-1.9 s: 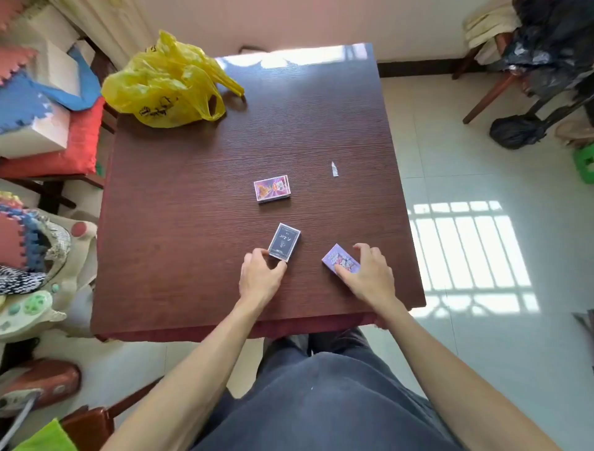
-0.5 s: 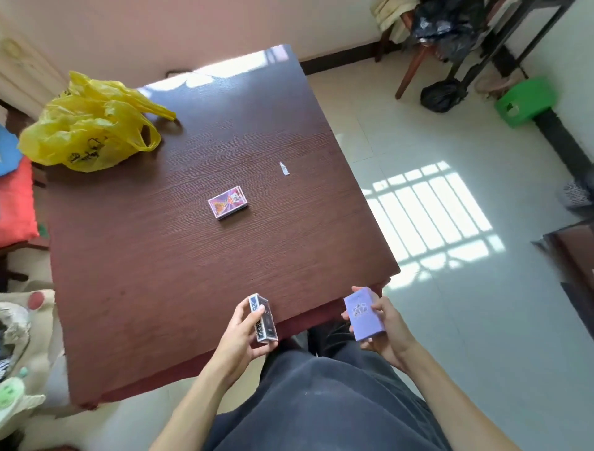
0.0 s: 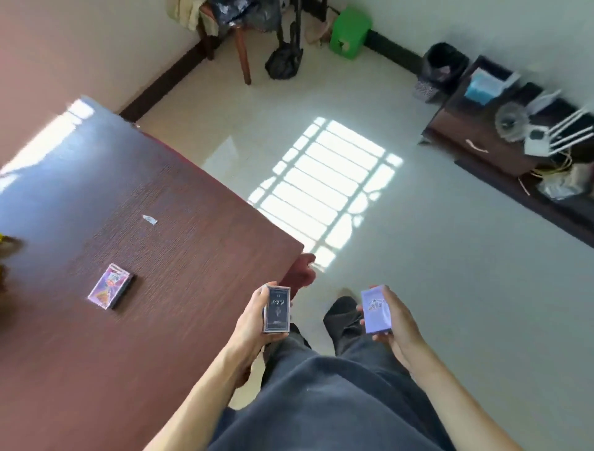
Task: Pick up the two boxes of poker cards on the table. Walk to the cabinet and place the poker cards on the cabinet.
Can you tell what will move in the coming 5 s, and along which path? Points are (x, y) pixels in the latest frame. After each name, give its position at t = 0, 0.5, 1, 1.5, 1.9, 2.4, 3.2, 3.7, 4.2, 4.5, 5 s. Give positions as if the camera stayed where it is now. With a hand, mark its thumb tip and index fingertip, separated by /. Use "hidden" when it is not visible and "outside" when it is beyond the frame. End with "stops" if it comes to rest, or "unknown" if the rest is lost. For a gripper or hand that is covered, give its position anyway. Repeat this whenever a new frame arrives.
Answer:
dark blue card box: (277, 310) (382, 259) (454, 190) (530, 123) (558, 99) (568, 72) (520, 113) (481, 130) (474, 114) stops
lavender card box: (376, 310) (476, 296) (538, 247) (588, 185) outside outside (564, 126) (506, 141) (486, 120) stops
left hand: (267, 291)/(279, 289) (400, 233)/(396, 249) (480, 163)/(481, 178) (563, 93)/(564, 106) (591, 67)/(588, 85) outside/(589, 61) (536, 92)/(535, 100) (492, 122)/(491, 121) (484, 114)/(479, 107) (484, 115)/(479, 107) (464, 103)/(454, 103)
right hand: (380, 290)/(363, 298) (508, 280)/(481, 277) (580, 227)/(551, 224) outside outside outside (591, 105)/(574, 107) (518, 132)/(514, 127) (487, 120)/(494, 113) (485, 119)/(492, 114) (487, 148)/(490, 147)

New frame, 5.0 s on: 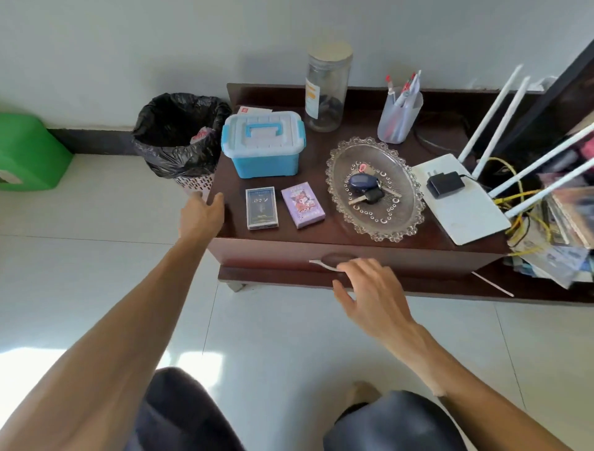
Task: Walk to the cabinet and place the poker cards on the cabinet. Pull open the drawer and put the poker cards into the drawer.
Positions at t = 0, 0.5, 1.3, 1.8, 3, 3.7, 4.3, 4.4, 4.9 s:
dark blue card box: (262, 207) (262, 207) (262, 207) (262, 207) (268, 201) (322, 280) (383, 309) (386, 314) (405, 324)
lavender card box: (303, 205) (303, 205) (303, 205) (303, 205) (294, 200) (389, 285) (428, 320) (428, 319) (436, 312)
dark wooden drawer: (342, 260) (342, 261) (346, 304) (347, 334) (356, 336) stops
left hand: (218, 195)/(205, 201) (226, 202)/(218, 204) (226, 202)/(216, 202) (228, 203)/(216, 204) (287, 212)/(258, 190) (339, 296)/(330, 253) (394, 331)/(405, 289) (398, 335)/(410, 293) (411, 340)/(421, 305)
right hand: (340, 285)/(344, 273) (341, 286)/(343, 270) (358, 361)/(348, 350) (363, 404)/(355, 402) (284, 212)/(298, 185) (389, 291)/(383, 251) (438, 335)/(411, 306) (441, 333)/(414, 308) (436, 324)/(412, 286)

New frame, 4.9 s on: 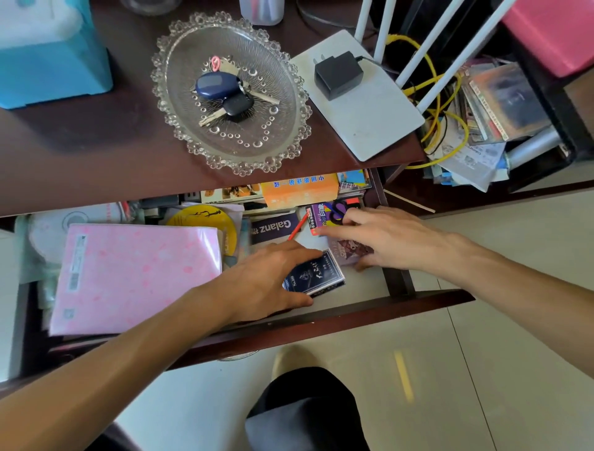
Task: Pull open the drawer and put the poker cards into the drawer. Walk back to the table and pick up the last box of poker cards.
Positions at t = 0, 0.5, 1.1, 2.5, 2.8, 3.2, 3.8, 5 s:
dark blue card box: (314, 274) (353, 285) (365, 283) (365, 283) (365, 283) (365, 283) hidden hidden
lavender card box: (350, 249) (353, 249) (354, 251) (366, 252) (366, 252) (366, 252) hidden hidden
left hand: (316, 298)/(326, 248) (338, 298)/(349, 276) (342, 284)/(331, 251) outside unknown
right hand: (351, 265)/(317, 225) (360, 240)/(346, 216) (361, 243)/(344, 231) (397, 299)/(390, 314) unknown

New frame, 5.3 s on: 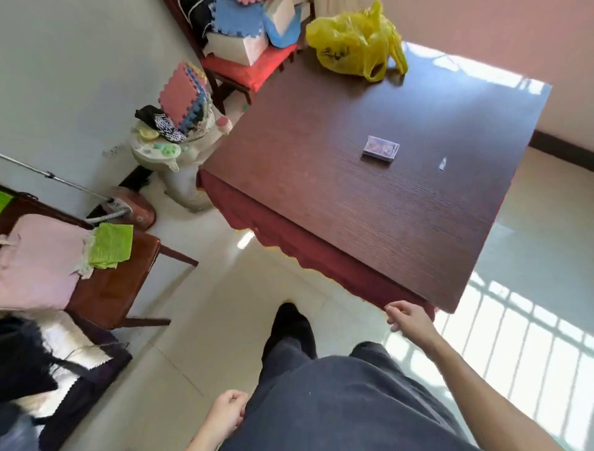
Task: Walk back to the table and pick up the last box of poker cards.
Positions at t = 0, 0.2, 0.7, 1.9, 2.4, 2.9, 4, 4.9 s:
colorful pink and orange card box: (381, 149) (381, 149) (381, 149) (376, 150) (374, 174) (363, 193) (365, 268) outside
left hand: (243, 405)/(245, 409) (228, 329)/(229, 334) (279, 216)/(280, 221) (253, 212)/(254, 217) (262, 211)/(262, 216) (259, 212)/(259, 217) (255, 218)/(253, 223) (375, 350)/(369, 345)
right hand: (388, 311)/(384, 315) (385, 328)/(381, 331) (388, 302)/(382, 305) (384, 147)/(381, 139) (362, 163)/(381, 161) (357, 178)/(375, 171) (382, 252)/(375, 249) outside

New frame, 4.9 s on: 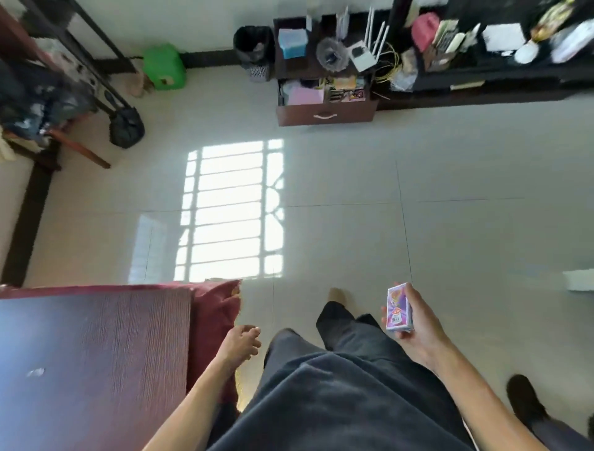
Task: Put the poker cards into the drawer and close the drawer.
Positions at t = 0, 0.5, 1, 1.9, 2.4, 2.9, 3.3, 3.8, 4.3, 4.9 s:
colorful pink and orange card box: (399, 308) (402, 187) (412, 109) outside outside (386, 36) (364, 77) (365, 85) (360, 103) (360, 107)
left hand: (256, 331)/(258, 335) (263, 259)/(266, 262) (314, 104)/(313, 113) (304, 57)/(305, 64) outside/(334, 8) (330, 60)/(331, 62) (318, 74)/(317, 77) (325, 96)/(320, 103) (327, 102)/(318, 106) (327, 102)/(317, 106)
right hand: (399, 289)/(389, 298) (410, 168)/(395, 178) (421, 89)/(407, 104) outside outside (385, 25)/(381, 34) (362, 71)/(359, 73) (362, 84)/(361, 79) (360, 107)/(353, 101) (363, 105)/(352, 106)

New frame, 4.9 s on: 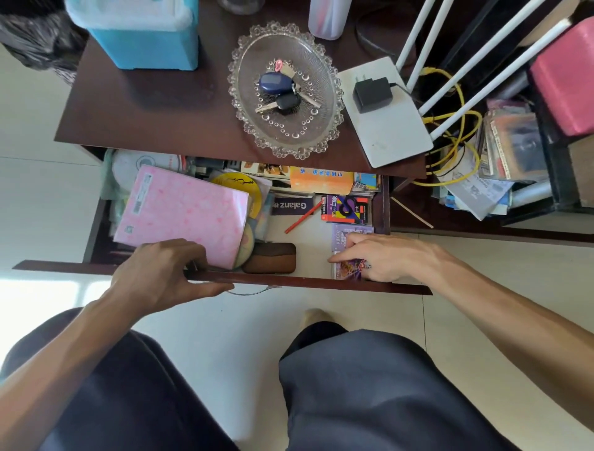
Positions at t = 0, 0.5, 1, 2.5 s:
dark wooden drawer: (246, 260) (246, 260) (245, 254) (252, 204)
left hand: (225, 286)/(196, 276) (52, 264)/(54, 266) (43, 265)/(46, 263) (111, 184)/(109, 182)
right hand: (362, 266)/(326, 256) (425, 298)/(435, 278) (384, 283)/(375, 282) (369, 202)/(371, 209)

